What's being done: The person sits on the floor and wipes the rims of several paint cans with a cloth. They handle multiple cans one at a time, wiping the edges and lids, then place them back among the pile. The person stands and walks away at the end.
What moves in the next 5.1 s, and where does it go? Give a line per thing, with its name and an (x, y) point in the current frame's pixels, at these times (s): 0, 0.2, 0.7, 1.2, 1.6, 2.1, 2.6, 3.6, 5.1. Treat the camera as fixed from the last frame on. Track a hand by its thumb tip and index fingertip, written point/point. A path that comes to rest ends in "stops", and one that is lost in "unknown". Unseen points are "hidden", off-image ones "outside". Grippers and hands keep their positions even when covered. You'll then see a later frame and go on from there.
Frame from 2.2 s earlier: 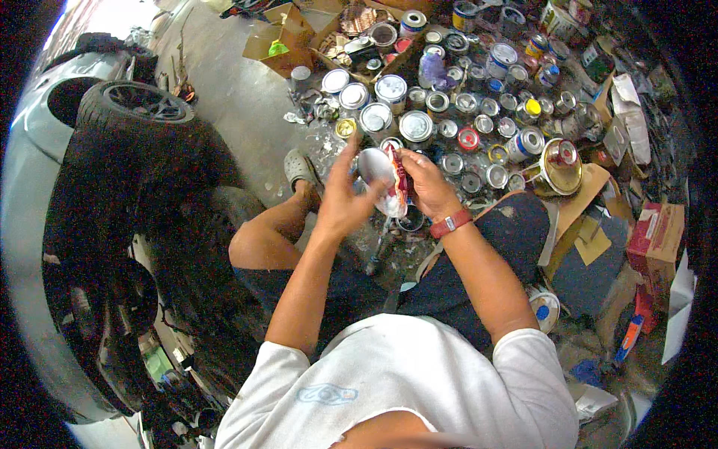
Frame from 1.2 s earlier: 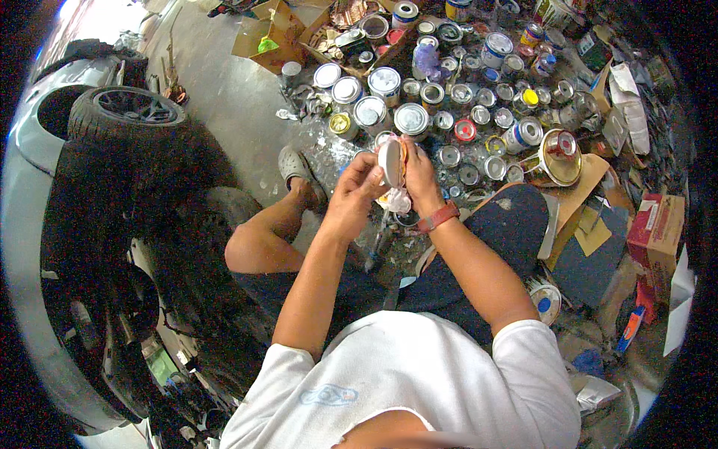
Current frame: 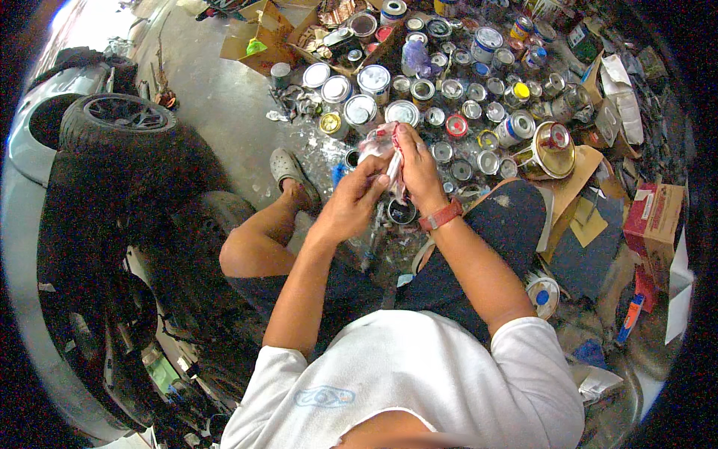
round white lid: (392, 168) (362, 153) (349, 151) (370, 172) (358, 153) (379, 180) hidden hidden hidden
stained red and white patterned rag: (383, 146) (389, 173) (380, 179) (393, 194) (375, 166) (429, 144) (421, 141) (353, 150) (472, 136)
left hand: (383, 176)/(387, 166) (340, 160)/(347, 153) (340, 151)/(348, 148) (380, 193)/(365, 145) (356, 154)/(358, 137) (385, 193)/(376, 164) (405, 216)/(408, 204) (312, 136)/(385, 123) (439, 98)/(465, 94)
right hand: (404, 130)/(389, 124) (400, 128)/(377, 129) (361, 168)/(364, 158) (374, 152)/(370, 156) (373, 154)/(366, 141) (436, 124)/(435, 112) (435, 117)/(434, 111) (369, 144)/(358, 130) (515, 155)/(540, 154)

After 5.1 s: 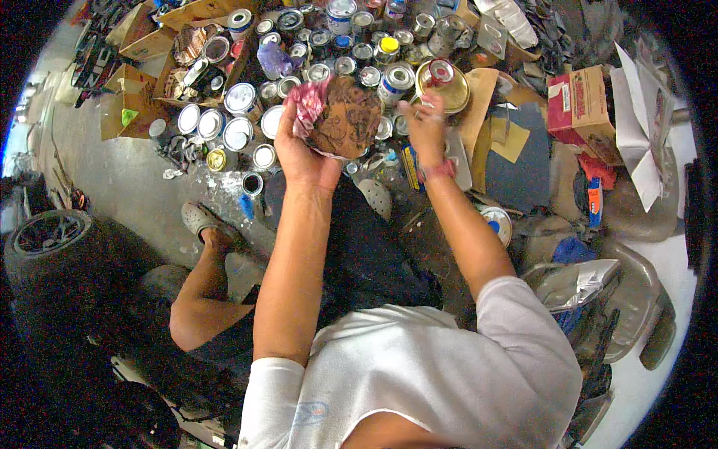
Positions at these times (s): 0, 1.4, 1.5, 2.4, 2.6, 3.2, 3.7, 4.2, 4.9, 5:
stained red and white patterned rag: (337, 116) (293, 103) (292, 107) (299, 108) (299, 108) (314, 108) (277, 115) (281, 109) (282, 101) (266, 100)
blue and white round solvent can: (395, 83) (361, 66) (345, 75) (341, 84) (344, 85) (357, 68) (397, 61) (397, 82) (396, 88) (396, 88)
left hand: (287, 95)/(313, 78) (247, 107)/(276, 77) (247, 109)/(277, 76) (258, 101)/(295, 70) (258, 100)/(296, 69) (266, 91)/(310, 70) (231, 121)/(254, 89) (241, 120)/(262, 90) (249, 101)/(269, 78) (256, 104)/(270, 86)
right hand: (401, 109)/(428, 97) (357, 89)/(374, 41) (352, 99)/(353, 46) (351, 112)/(329, 56) (355, 112)/(334, 58) (353, 95)/(366, 43) (374, 67)/(410, 46) (379, 86)/(416, 77) (357, 105)/(383, 77) (328, 114)/(332, 73)

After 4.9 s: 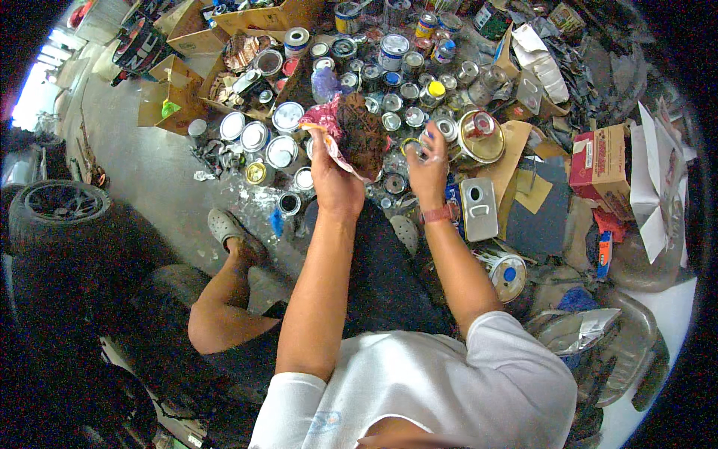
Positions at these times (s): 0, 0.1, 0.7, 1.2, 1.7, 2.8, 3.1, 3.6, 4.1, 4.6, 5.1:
stained red and white patterned rag: (349, 134) (335, 130) (199, 190) (209, 183) hidden (166, 161) (163, 173) (155, 190) (156, 198) stops
rectangular blue PRIME tin: (473, 209) (473, 209) (473, 209) (473, 209) (473, 209) (473, 209) (473, 209) (466, 205) (470, 226) stops
left hand: (318, 128)/(338, 108) (327, 132)/(338, 116) (169, 199)/(181, 177) (201, 172)/(216, 154) (176, 138)/(193, 112) (128, 176)/(141, 160) (130, 183)/(141, 164) (125, 198)/(136, 183) (130, 207)/(137, 195) (127, 203)/(136, 187) (129, 204)/(136, 189)
right hand: (407, 146)/(434, 124) (383, 152)/(394, 114) (198, 255)/(194, 235) (270, 140)/(231, 154) (216, 77)/(171, 133) (311, 157)/(306, 152) (495, 128)/(491, 119) (464, 213)/(496, 189) (466, 231)/(503, 216) (411, 214)/(424, 199) (429, 203)/(438, 191)

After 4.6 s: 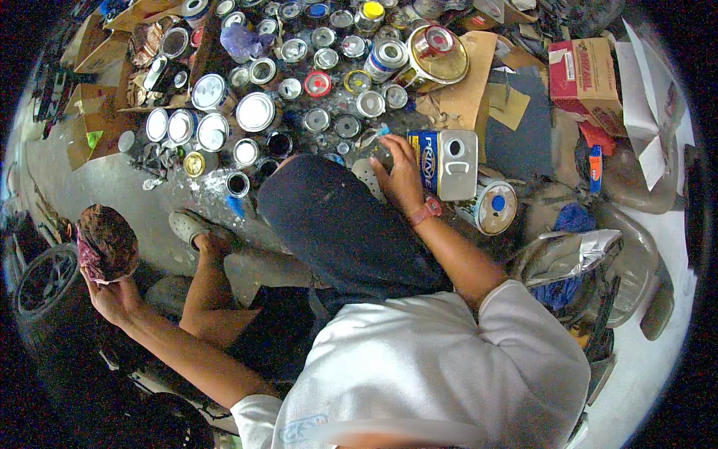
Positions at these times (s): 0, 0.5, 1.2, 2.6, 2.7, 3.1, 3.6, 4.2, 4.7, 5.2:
stained red and white patterned rag: (108, 244) (108, 242) (109, 255) (110, 248) (110, 248) (109, 251) (110, 252) (107, 257) (120, 231) (195, 142)
small blue cap: hidden hidden hidden (394, 136) (395, 134) (387, 82) (398, 65) (394, 49) (382, 63) (353, 97)
left hand: (85, 266)/(86, 244) (86, 268)/(86, 247) (83, 275)/(87, 253) (86, 273)/(90, 251) (87, 273)/(89, 251) (90, 278)/(90, 258) (94, 281)/(87, 265) (89, 288)/(83, 271) (91, 246)/(95, 219) (198, 162)/(194, 131)
right hand: (373, 160)/(383, 139) (390, 143)/(398, 126) (386, 122)/(395, 120) (381, 141)/(395, 122) (380, 136)/(393, 119) (392, 94)/(386, 67) (395, 77)/(389, 55) (397, 54)/(386, 42) (365, 39)/(364, 10) (227, 157)/(198, 139)

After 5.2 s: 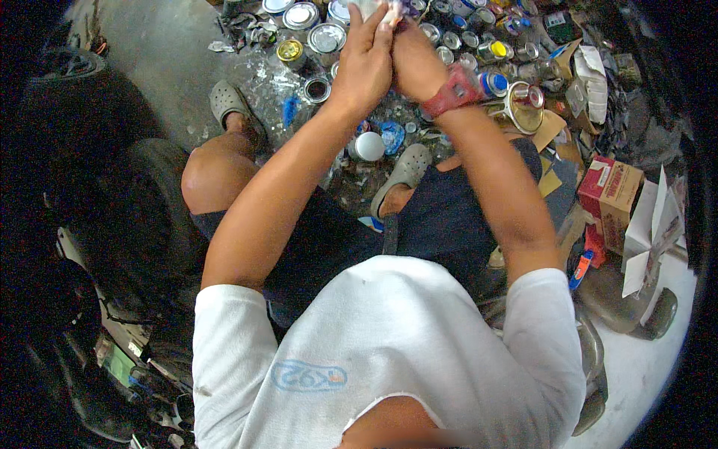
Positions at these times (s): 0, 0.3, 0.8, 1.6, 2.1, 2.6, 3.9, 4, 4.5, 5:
stained red and white patterned rag: (388, 11) (364, 10) outside (346, 26) (364, 29) outside (358, 2) (367, 8) outside outside
left hand: (384, 23)/(387, 7) outside outside (430, 58)/(406, 18) outside outside outside outside outside (200, 8)/outside
right hand: (373, 48)/(363, 17) (351, 70)/(336, 42) outside (444, 3)/(341, 18) (545, 14)/outside (475, 2)/outside outside outside outside outside

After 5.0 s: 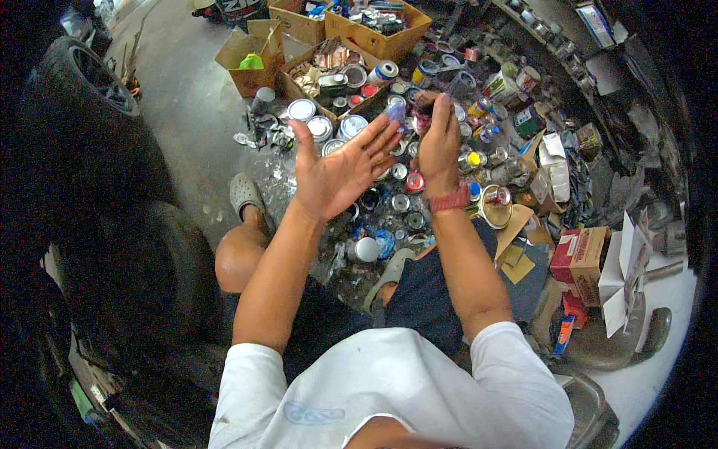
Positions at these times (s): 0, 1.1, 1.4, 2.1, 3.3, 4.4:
stained red and white patterned rag: (425, 112) (396, 141) (408, 139) (414, 149) (343, 149) (515, 203)
left hand: (283, 124)/(389, 120) (383, 194)/(394, 152) (386, 191)/(396, 160) (390, 188)/(382, 128) (329, 131)/(356, 122) (333, 178)/(334, 142)
right hand: (434, 96)/(409, 107) (406, 124)/(391, 128) (415, 131)/(411, 130) (422, 122)/(401, 129) (435, 138)/(351, 117) (528, 191)/(514, 189)

